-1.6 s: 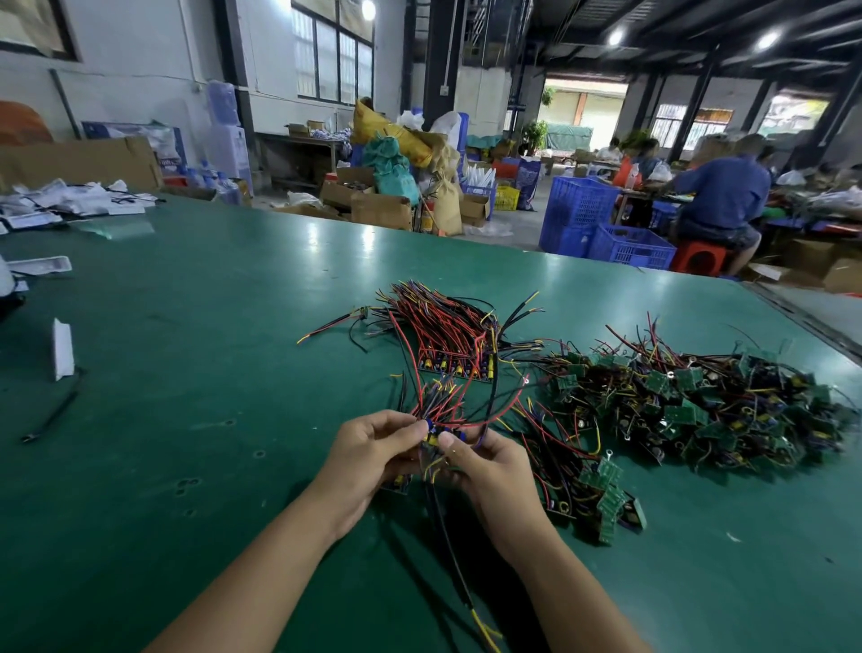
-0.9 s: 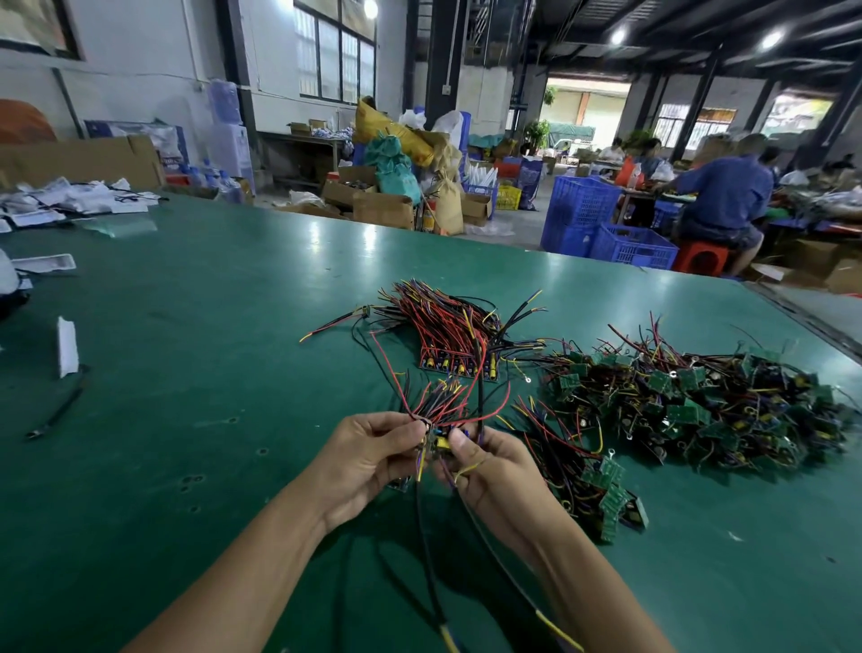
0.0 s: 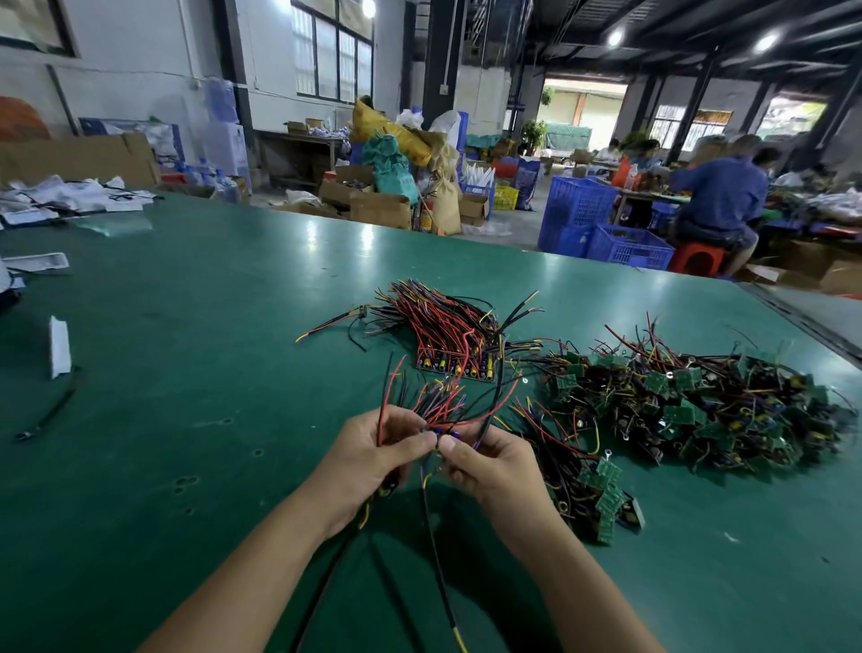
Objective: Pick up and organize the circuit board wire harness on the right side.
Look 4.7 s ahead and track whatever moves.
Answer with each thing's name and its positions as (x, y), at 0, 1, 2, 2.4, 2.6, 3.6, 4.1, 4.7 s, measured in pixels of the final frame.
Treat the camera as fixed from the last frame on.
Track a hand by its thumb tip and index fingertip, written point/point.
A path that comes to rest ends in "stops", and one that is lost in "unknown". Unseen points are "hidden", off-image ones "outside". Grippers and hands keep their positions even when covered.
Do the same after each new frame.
bunch of small wired circuit boards: (434, 442) (431, 447) (420, 441) (427, 432) (432, 430) (419, 447) (411, 446) (444, 439)
left hand: (436, 442)/(427, 434) (429, 441)/(435, 442) (433, 441)/(412, 429) (441, 447)/(439, 427) (443, 455)/(445, 428) (402, 385)/(424, 417) (323, 364)/(369, 349) (446, 426)/(457, 414)
right hand: (443, 446)/(444, 441) (438, 446)/(437, 449) (461, 446)/(436, 432) (430, 430)/(411, 432) (434, 429)/(420, 433) (404, 470)/(424, 489) (387, 468)/(383, 469) (426, 441)/(416, 437)

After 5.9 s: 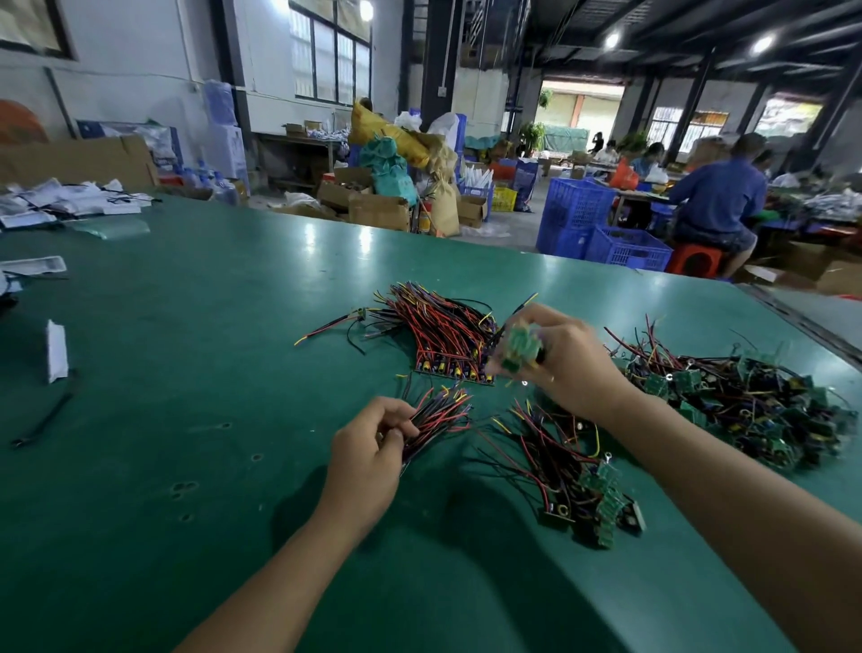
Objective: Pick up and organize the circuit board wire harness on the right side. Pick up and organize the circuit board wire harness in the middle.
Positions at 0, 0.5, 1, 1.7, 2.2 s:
bunch of small wired circuit boards: (523, 347) (539, 445) (542, 475) hidden hidden
circuit board strip with red and black wires: (428, 420) (426, 430) (419, 432) (401, 405) (412, 402)
left hand: (390, 433)/(415, 420) (389, 437)/(393, 411) (413, 450)/(378, 410) (394, 397)/(398, 414) (414, 410)/(407, 412)
right hand: (486, 367)/(502, 363) (544, 439)/(528, 442) (556, 447)/(505, 448) (410, 448)/(405, 463) (433, 444)/(429, 433)

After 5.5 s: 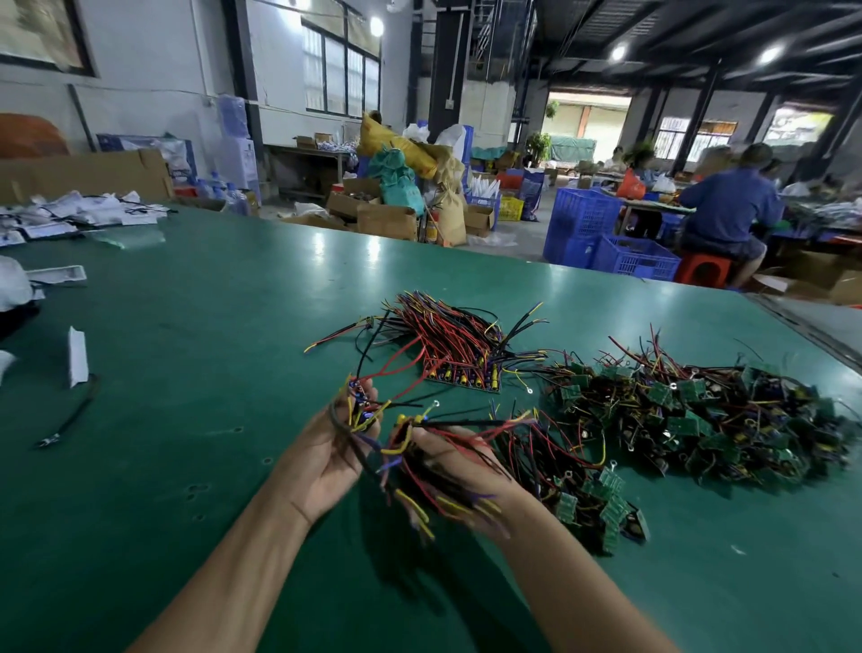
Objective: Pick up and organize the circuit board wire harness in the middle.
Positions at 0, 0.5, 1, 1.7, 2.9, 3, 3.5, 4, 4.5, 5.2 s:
circuit board strip with red and black wires: (438, 464) (404, 410) (407, 422) (369, 421) stops
short wired circuit board section: (360, 408) (368, 411) (376, 414) (433, 439) (439, 460) (438, 459) (463, 442) (465, 437) (454, 441) (446, 452)
right hand: (415, 437)/(405, 445) (385, 409)/(364, 411) (430, 440)/(430, 435) (437, 443)/(435, 460) (446, 458)/(440, 466) (446, 457)/(440, 467) (469, 437)/(461, 443) (476, 438)/(479, 457) (465, 451)/(438, 447) (448, 466)/(438, 441)

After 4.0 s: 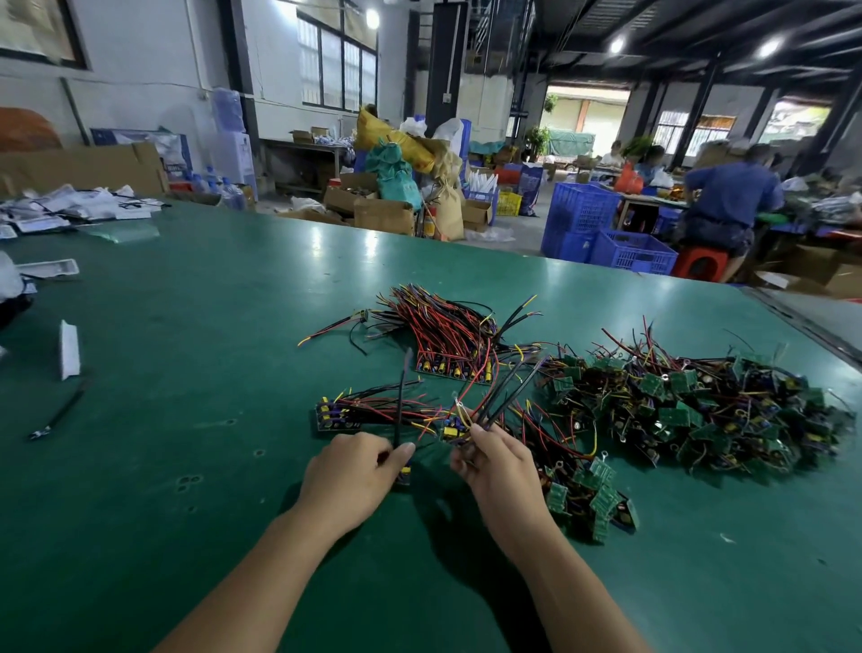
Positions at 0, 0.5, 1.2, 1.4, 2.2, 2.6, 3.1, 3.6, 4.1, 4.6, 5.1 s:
short wired circuit board section: (457, 428) (445, 432) (437, 443) (437, 447) (437, 455) (435, 450) (434, 445) (443, 453) (452, 467) (466, 457) (467, 441)
left hand: (410, 437)/(376, 475) (434, 439)/(435, 431) (425, 443)/(425, 447) (424, 442)/(420, 448) (433, 452)/(434, 448) (429, 443)/(436, 445) (421, 435)/(426, 432) (416, 426)/(420, 427) (440, 437)/(450, 421) (385, 425)/(375, 438) (418, 461)/(404, 445)
right hand: (467, 429)/(470, 448) (456, 442)/(429, 437) (438, 456)/(429, 431) (423, 476)/(422, 430) (427, 458)/(437, 459) (420, 452)/(431, 462) (456, 440)/(451, 433) (455, 441)/(455, 440) (436, 428)/(417, 435) (459, 426)/(463, 425) (445, 446)/(459, 447)

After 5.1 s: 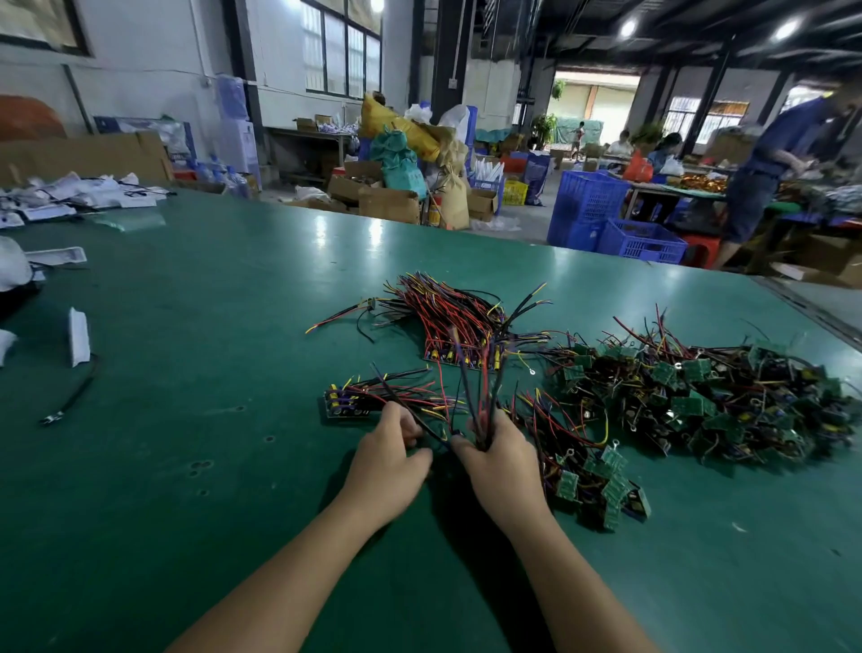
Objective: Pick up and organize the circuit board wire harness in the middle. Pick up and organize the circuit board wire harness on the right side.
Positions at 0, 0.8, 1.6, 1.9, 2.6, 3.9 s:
circuit board strip with red and black wires: (368, 399) (368, 399) (368, 399) (384, 398) (400, 420) (456, 415)
short wired circuit board section: (477, 428) (476, 431) (534, 458) (523, 462) hidden hidden
left hand: (427, 448)/(414, 433) (440, 432)/(461, 424) (331, 391)/(329, 365) (364, 396)/(340, 377) (391, 408)/(368, 412) (437, 449)/(437, 412)
right hand: (454, 433)/(469, 435) (441, 449)/(461, 423) (558, 434)/(562, 443) (522, 422)/(547, 422) (413, 455)/(402, 452) (447, 432)/(454, 419)

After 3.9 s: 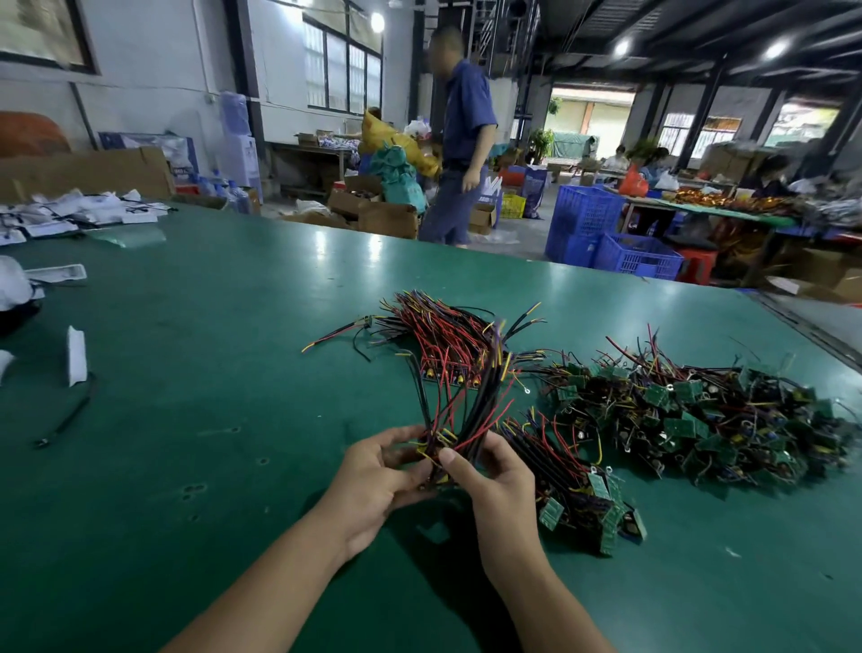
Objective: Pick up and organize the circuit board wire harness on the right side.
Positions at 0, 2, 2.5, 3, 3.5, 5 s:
circuit board strip with red and black wires: (447, 442) (468, 445) (439, 446) (441, 452) (431, 454) (417, 458)
left hand: (431, 472)/(430, 434) (455, 435)/(446, 434) (408, 419)/(418, 425) (427, 419)/(439, 443) (410, 416)/(420, 453) (398, 415)/(399, 444)

